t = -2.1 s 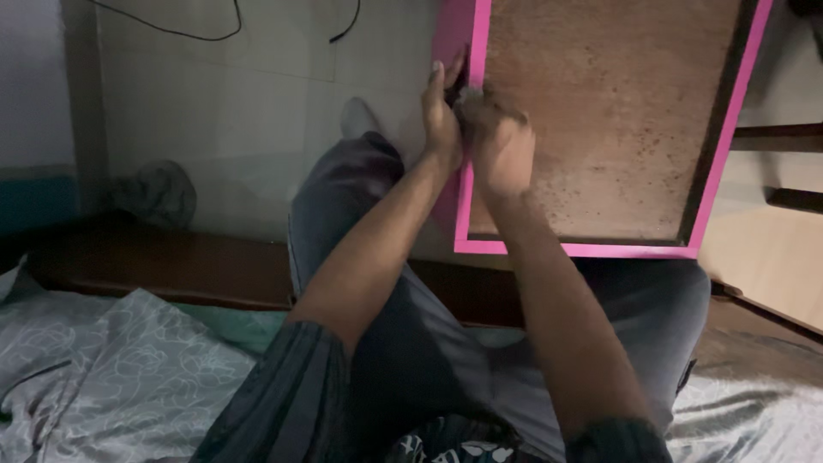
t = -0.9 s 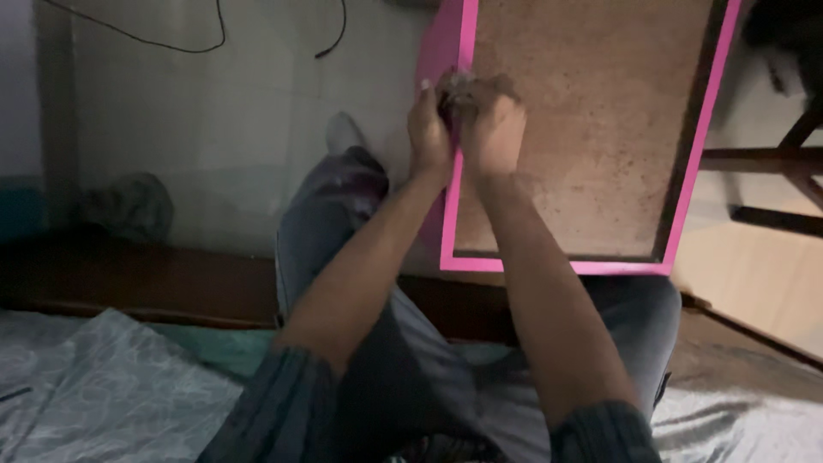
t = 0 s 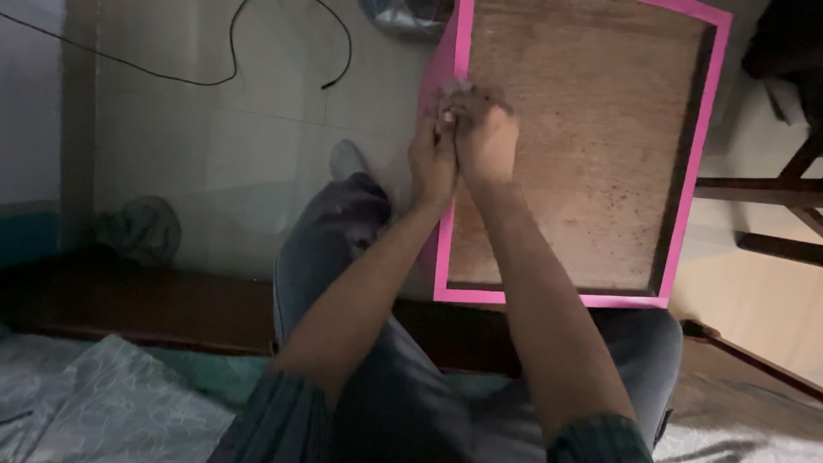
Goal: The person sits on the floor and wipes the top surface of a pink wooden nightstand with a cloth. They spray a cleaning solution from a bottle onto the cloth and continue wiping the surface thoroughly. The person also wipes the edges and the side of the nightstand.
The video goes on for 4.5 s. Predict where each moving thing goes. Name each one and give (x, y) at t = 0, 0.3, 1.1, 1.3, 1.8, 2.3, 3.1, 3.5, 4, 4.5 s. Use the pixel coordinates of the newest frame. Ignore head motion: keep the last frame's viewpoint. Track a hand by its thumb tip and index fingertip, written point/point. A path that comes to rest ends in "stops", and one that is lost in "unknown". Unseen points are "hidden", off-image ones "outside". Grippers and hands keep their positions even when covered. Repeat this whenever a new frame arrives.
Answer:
crumpled off-white cloth: (457, 98) (470, 115) (494, 223) (509, 249) (505, 226) (520, 250) (523, 254) (557, 260) (570, 262) (537, 257)
left hand: (447, 118)/(439, 96) (458, 116)/(458, 85) (450, 242)/(455, 235) (464, 270)/(469, 268) (477, 256)/(476, 249) (509, 282)/(510, 262) (499, 252)/(500, 239) (505, 249)/(504, 238) (462, 236)/(437, 210) (402, 206)/(412, 197)
right hand: (460, 112)/(454, 98) (474, 137)/(472, 97) (510, 282)/(521, 261) (508, 294)/(523, 268) (491, 282)/(513, 246) (527, 296)/(545, 270) (513, 289)/(509, 269) (542, 286)/(555, 268) (564, 284)/(572, 270) (525, 287)/(532, 260)

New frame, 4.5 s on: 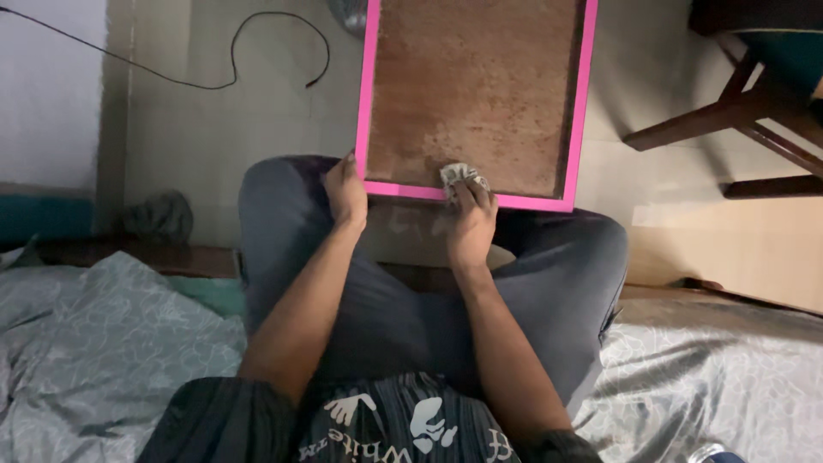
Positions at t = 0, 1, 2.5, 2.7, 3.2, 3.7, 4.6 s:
crumpled off-white cloth: (462, 180) (416, 186) (441, 176) (487, 180) (469, 176) (479, 179) (544, 175)
left hand: (352, 156)/(365, 154) (360, 162)/(370, 158) (423, 164)/(414, 132) (431, 166)/(419, 134) (435, 170)/(425, 140) stops
right hand: (457, 209)/(457, 182) (413, 221)/(409, 189) (440, 209)/(435, 183) (494, 197)/(490, 191) (480, 201)/(476, 185) (492, 209)/(485, 190) (558, 189)/(559, 175)

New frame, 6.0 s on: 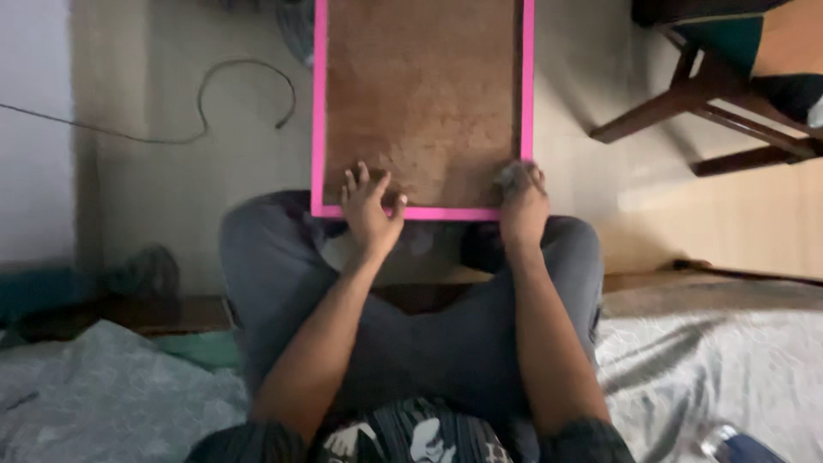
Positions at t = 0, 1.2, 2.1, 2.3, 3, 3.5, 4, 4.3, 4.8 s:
crumpled off-white cloth: (516, 176) (510, 182) (465, 189) (459, 189) (381, 176) (359, 168) (382, 172) (371, 173) (407, 186)
left hand: (402, 199)/(389, 174) (438, 216)/(440, 200) (431, 209)/(429, 186) (430, 206)/(427, 204) (371, 198)/(368, 186) (346, 187)/(346, 180) (358, 187)/(358, 179) (361, 184)/(356, 178) (386, 193)/(388, 180)
right hand: (519, 188)/(517, 167) (492, 187)/(487, 172) (453, 206)/(446, 183) (458, 205)/(448, 184) (442, 207)/(438, 187) (444, 207)/(443, 195) (423, 217)/(426, 189) (426, 211)/(431, 198) (427, 212)/(432, 193)

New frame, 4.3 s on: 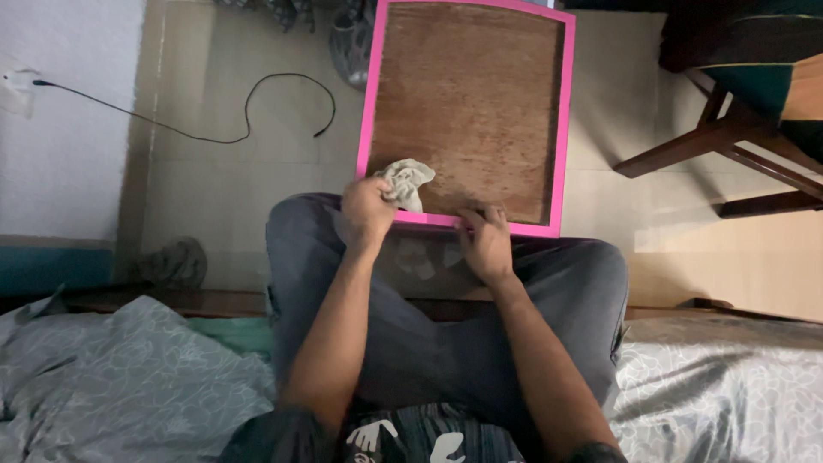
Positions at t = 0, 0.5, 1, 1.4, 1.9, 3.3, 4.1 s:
crumpled off-white cloth: (405, 183) (439, 198) (466, 191) (492, 195) (490, 200) (465, 197) (407, 181)
pink wooden nightstand: (467, 113) (467, 113) (467, 113) (467, 113) (467, 120) (470, 124) (445, 109)
left hand: (395, 193)/(391, 187) (417, 204)/(421, 191) (440, 209)/(444, 189) (455, 236)/(452, 218) (450, 211)/(445, 209) (384, 159)/(356, 150) (341, 104)/(334, 99)
right hand: (456, 223)/(461, 211) (456, 225)/(463, 206) (466, 220)/(465, 193) (481, 211)/(493, 197) (496, 210)/(495, 206) (470, 217)/(468, 196) (416, 202)/(409, 190)

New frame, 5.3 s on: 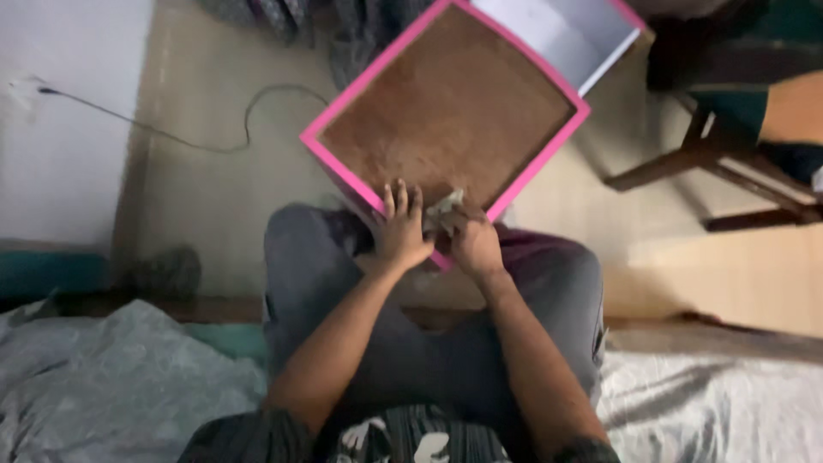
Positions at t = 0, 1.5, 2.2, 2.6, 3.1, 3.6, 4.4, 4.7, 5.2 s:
crumpled off-white cloth: (444, 210) (440, 210) (439, 184) (425, 204) (414, 184) (432, 178) (492, 160) (451, 227) (428, 182)
pink wooden nightstand: (447, 126) (436, 141) stops
left hand: (433, 240)/(416, 190) (431, 230)/(417, 194) (373, 126)/(363, 106) (390, 133)/(365, 103) (390, 132)/(371, 103) (399, 142)/(391, 115) (403, 143)/(396, 116) stops
right hand: (456, 227)/(444, 217) (453, 228)/(443, 217) (454, 200)/(448, 172) (430, 199)/(442, 188) (417, 153)/(445, 129) (439, 153)/(467, 129) (470, 176)/(503, 155) (456, 253)/(446, 223) (438, 216)/(436, 189)

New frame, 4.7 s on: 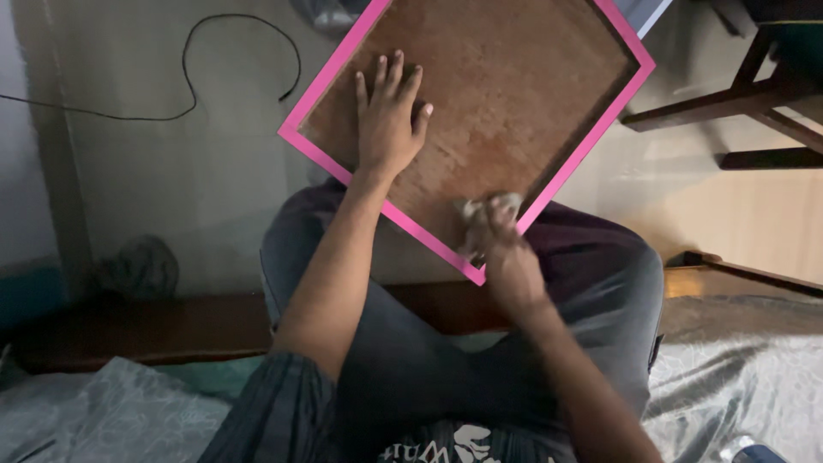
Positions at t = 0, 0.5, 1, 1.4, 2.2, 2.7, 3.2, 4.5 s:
crumpled off-white cloth: (489, 219) (467, 169) (441, 138) (468, 189) (555, 117) (572, 95) (554, 119) (529, 183)
left hand: (427, 108)/(416, 70) (430, 104)/(420, 69) (421, 102)/(416, 75) (427, 108)/(421, 75) (426, 108)/(416, 73) (425, 110)/(415, 74) (424, 109)/(414, 78) (586, 289)/(593, 229)
right hand: (494, 250)/(482, 214) (477, 212)/(473, 176) (455, 161)/(446, 143) (478, 210)/(473, 192) (549, 144)/(556, 122) (567, 126)/(574, 113) (552, 153)/(556, 132) (716, 370)/(786, 372)

